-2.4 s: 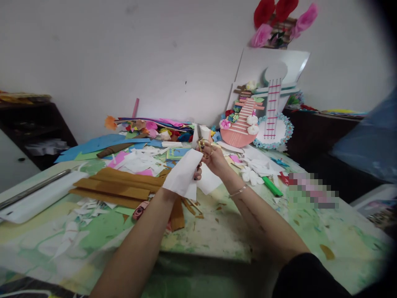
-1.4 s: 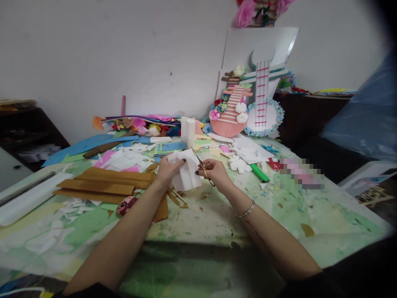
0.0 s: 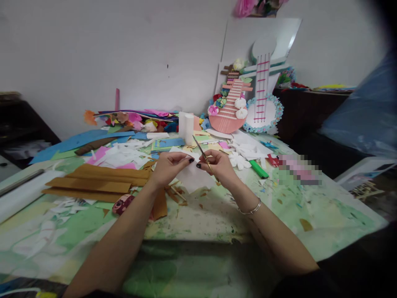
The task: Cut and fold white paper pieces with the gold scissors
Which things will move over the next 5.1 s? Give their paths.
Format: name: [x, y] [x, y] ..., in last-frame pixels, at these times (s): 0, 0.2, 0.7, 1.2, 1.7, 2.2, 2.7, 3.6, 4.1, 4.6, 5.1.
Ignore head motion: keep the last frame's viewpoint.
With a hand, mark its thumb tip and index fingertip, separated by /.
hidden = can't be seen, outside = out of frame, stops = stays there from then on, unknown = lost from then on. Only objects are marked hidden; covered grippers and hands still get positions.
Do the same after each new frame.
gold scissors: [205, 158] [206, 161] [208, 155] [211, 155] [222, 151] [224, 167] [219, 170] [218, 175] [212, 179] stops
folded white paper piece: [193, 172] [194, 175] [190, 171] [189, 174] [185, 165] [181, 162] [183, 167] [189, 180] [189, 181] stops
left hand: [192, 160]/[192, 160] [190, 158]/[191, 156] [181, 149]/[180, 152] [187, 162]/[184, 157] [179, 156]/[177, 150] [173, 151]/[170, 144] [176, 155]/[175, 148] [184, 169]/[184, 162] [189, 171]/[190, 166] [191, 177]/[196, 171] [196, 177]/[203, 175]
right hand: [197, 166]/[202, 160] [198, 166]/[202, 159] [203, 166]/[205, 158] [207, 165]/[209, 157] [223, 148]/[218, 158] [237, 155]/[224, 186] [232, 161]/[214, 190] [228, 175]/[217, 188] [219, 181]/[211, 191] [219, 185]/[210, 190] [220, 186]/[210, 191]

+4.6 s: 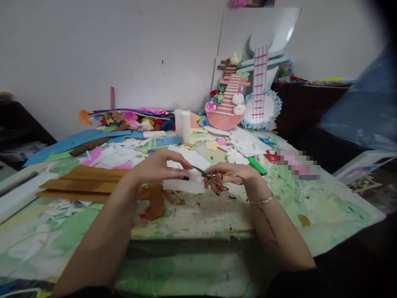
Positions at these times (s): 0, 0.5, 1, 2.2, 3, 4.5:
gold scissors: [209, 176] [209, 176] [210, 176] [208, 162] [210, 157] [187, 174]
folded white paper piece: [187, 181] [187, 182] [188, 185] [179, 168] [188, 165] [185, 167]
left hand: [187, 176]/[193, 170] [192, 175]/[199, 174] [197, 175]/[198, 176] [175, 156]/[175, 155] [191, 165]/[190, 160] [188, 159]/[184, 159]
right hand: [215, 184]/[207, 188] [216, 184]/[207, 189] [218, 182]/[209, 190] [210, 160]/[204, 173] [200, 156]/[205, 156] [192, 172]/[189, 174]

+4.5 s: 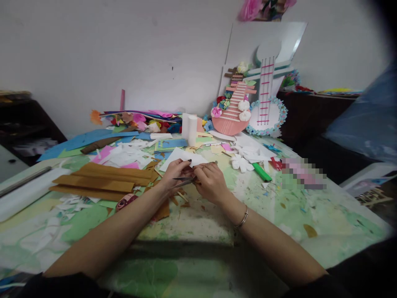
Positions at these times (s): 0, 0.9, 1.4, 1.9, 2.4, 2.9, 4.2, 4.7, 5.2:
gold scissors: [193, 176] [190, 177] [202, 169] [214, 162] [228, 155] [227, 158] [199, 176] stops
folded white paper piece: [191, 170] [192, 170] [191, 169] [185, 166] [200, 166] [197, 162] [172, 152] stops
left hand: [195, 162]/[191, 161] [192, 164]/[189, 165] [179, 157]/[178, 156] [169, 150]/[167, 149] [185, 152]/[191, 161] [185, 161]/[185, 156] [179, 154]/[178, 150] stops
right hand: [198, 174]/[195, 177] [198, 170]/[197, 175] [209, 166]/[203, 169] [204, 165]/[210, 164] [217, 155]/[225, 156] [214, 158]/[224, 159] [201, 172]/[191, 192] [201, 171]/[185, 193] [203, 169]/[185, 190]

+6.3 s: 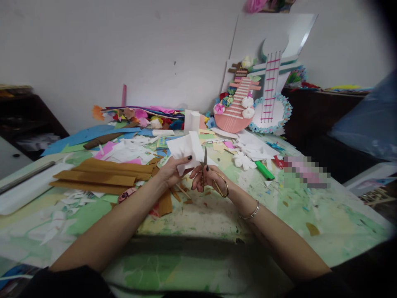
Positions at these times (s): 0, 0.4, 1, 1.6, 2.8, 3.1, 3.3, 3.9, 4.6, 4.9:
folded white paper piece: [186, 150] [186, 149] [183, 149] [184, 149] [184, 150] [183, 149] [183, 149] [184, 149] [180, 170] [175, 171]
left hand: [192, 158]/[192, 152] [191, 161]/[193, 153] [194, 161]/[193, 156] [195, 160]/[194, 155] [193, 159]/[191, 154] [192, 159]/[190, 154] [192, 158]/[189, 154] [182, 148]/[181, 145] [173, 160]/[175, 155] [171, 158]/[172, 155]
right hand: [205, 167]/[192, 178] [202, 169]/[191, 179] [202, 171]/[191, 180] [209, 165]/[194, 178] [208, 167]/[197, 180] [207, 167]/[196, 181] [206, 168]/[196, 182] [206, 167]/[199, 183] [205, 178]/[197, 195] [208, 178]/[195, 196]

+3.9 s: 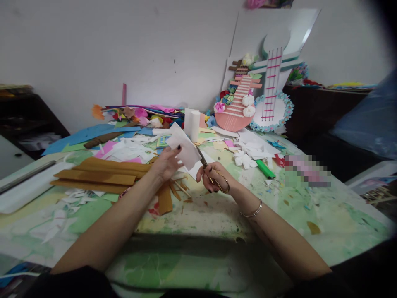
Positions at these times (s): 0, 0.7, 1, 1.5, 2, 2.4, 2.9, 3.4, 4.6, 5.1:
gold scissors: [205, 164] [202, 173] [202, 174] [204, 177] [203, 176] [203, 175] [204, 176] [204, 177] [205, 177] [202, 177]
folded white paper piece: [184, 147] [180, 168] [175, 169] [177, 172] [177, 172] [177, 172] [177, 172] [179, 175] [181, 176] [185, 179]
left hand: [182, 147]/[181, 144] [173, 159]/[175, 153] [171, 157]/[172, 154] [174, 162]/[175, 158] [174, 161]/[175, 158] [173, 160]/[175, 157] [173, 161]/[174, 157] [177, 165]/[178, 162] [179, 167]/[179, 165] [184, 173]/[184, 171]
right hand: [206, 166]/[199, 182] [205, 176]/[197, 194] [208, 176]/[195, 194] [208, 176]/[197, 197] [205, 178]/[197, 195] [205, 178]/[196, 193] [204, 179]/[198, 195] stops

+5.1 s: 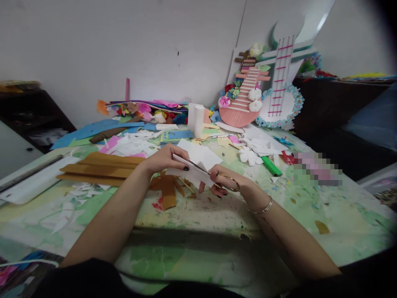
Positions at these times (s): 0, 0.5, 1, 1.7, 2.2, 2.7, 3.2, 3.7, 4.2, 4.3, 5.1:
gold scissors: [206, 173] [205, 173] [209, 171] [208, 171] [208, 171] [206, 173] [205, 173] [205, 174] [205, 173] [205, 173] [230, 152]
folded white paper piece: [189, 175] [189, 175] [188, 171] [192, 175] [191, 175] [195, 179] [195, 179] [196, 181] [197, 180] [197, 180] [183, 167]
left hand: [187, 169]/[188, 166] [188, 169]/[187, 167] [187, 163]/[185, 164] [192, 168]/[190, 168] [191, 167]/[188, 168] [195, 173]/[195, 173] [196, 173]/[197, 172] [199, 177]/[200, 176] [198, 177]/[199, 176] [198, 177]/[199, 176] [186, 145]/[181, 152]
right hand: [207, 176]/[203, 193] [208, 175]/[204, 193] [207, 175]/[206, 191] [210, 174]/[202, 191] [208, 173]/[204, 190] [207, 174]/[202, 192] [207, 176]/[202, 192] [206, 177]/[204, 192] [206, 177]/[212, 190] [206, 177]/[212, 190] [223, 153]/[227, 154]

